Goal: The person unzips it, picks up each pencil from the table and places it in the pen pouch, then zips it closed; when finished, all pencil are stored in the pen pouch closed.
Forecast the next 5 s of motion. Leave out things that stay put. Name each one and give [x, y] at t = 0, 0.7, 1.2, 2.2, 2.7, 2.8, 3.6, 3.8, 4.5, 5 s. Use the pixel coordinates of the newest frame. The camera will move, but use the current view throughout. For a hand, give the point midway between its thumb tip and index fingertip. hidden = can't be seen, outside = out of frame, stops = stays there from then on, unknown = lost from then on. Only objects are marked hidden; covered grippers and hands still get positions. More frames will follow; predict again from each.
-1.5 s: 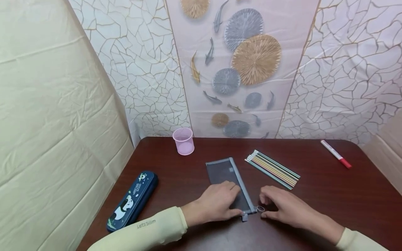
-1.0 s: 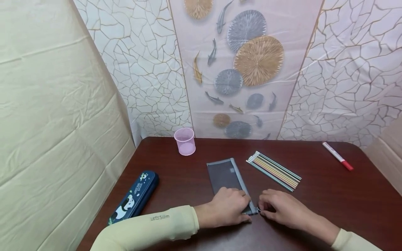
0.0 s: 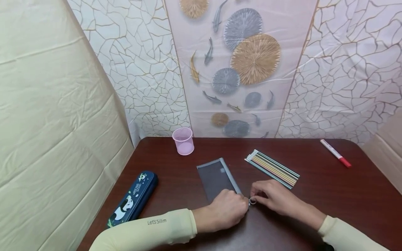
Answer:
gray mesh zipper pouch: [221, 187] [226, 189] [230, 191] [230, 191] [229, 191] [229, 190] [230, 200] stops
left hand: [244, 207] [249, 209] [253, 218] [250, 212] [248, 211] [250, 212] [244, 185] [243, 186] [244, 187] [239, 183]
right hand: [255, 197] [249, 183] [246, 165] [247, 165] [246, 182] [246, 182] [245, 183] [244, 184] [245, 187] [248, 186]

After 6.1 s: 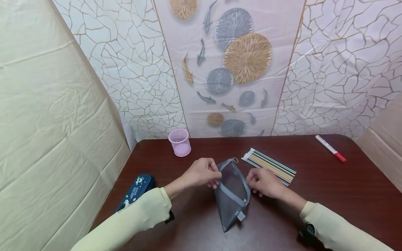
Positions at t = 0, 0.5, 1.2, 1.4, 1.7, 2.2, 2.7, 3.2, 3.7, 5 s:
gray mesh zipper pouch: [231, 194] [227, 195] [220, 196] stops
teal pencil: [274, 160] [274, 160] [274, 160] [274, 160] [274, 160] [274, 159] [276, 159] [280, 161] [281, 160] [240, 190]
left hand: [223, 174] [228, 176] [228, 180] stops
right hand: [251, 182] [250, 175] [271, 153] [272, 153] [271, 156] [272, 156] [273, 155] [274, 156] [276, 154] [238, 180]

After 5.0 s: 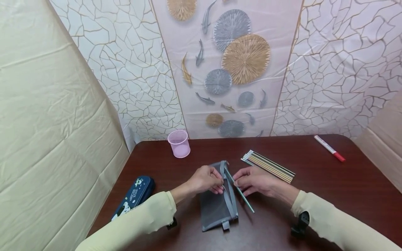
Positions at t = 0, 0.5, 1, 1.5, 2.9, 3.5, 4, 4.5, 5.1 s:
teal pencil: [239, 190] [229, 190] [206, 207] stops
dark olive pencil: [273, 162] [273, 162] [273, 162] [273, 162] [273, 162] [274, 161] [276, 161] [278, 159] [262, 168]
right hand: [237, 181] [231, 181] [232, 180] [254, 157] [271, 157] [272, 158] [273, 158] [276, 155] [262, 161]

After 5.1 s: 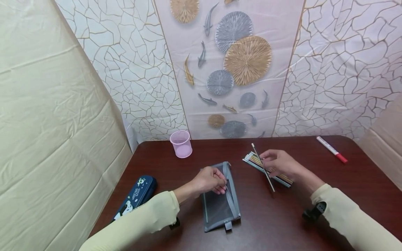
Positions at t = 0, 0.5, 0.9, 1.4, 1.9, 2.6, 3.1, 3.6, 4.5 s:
dark olive pencil: [263, 168] [242, 190] [236, 191] [228, 192] [208, 205] stops
right hand: [264, 161] [242, 182] [236, 182] [233, 182] [239, 177] [266, 157] [274, 157] [275, 161] [275, 161]

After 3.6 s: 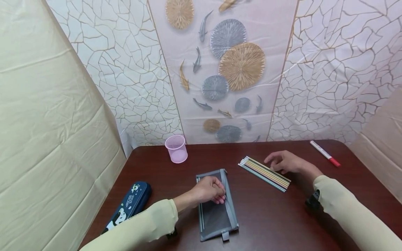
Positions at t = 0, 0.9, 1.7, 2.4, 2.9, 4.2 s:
yellow pencil: [269, 169] [269, 168] [265, 162] [239, 194] [225, 195] [209, 209]
right hand: [270, 165] [270, 165] [266, 160] [240, 189] [228, 191] [264, 158]

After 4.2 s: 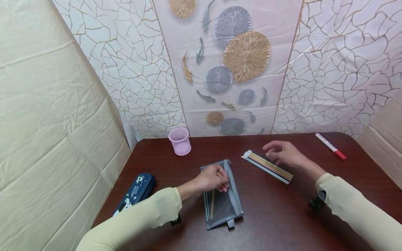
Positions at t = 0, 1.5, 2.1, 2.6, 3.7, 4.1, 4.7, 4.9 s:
dark purple-gray pencil: [271, 163] [273, 161] [276, 160] [263, 168] [230, 188] [216, 203] stops
right hand: [268, 152] [273, 159] [275, 157] [263, 163] [232, 183] [232, 182] [258, 163] [263, 160]

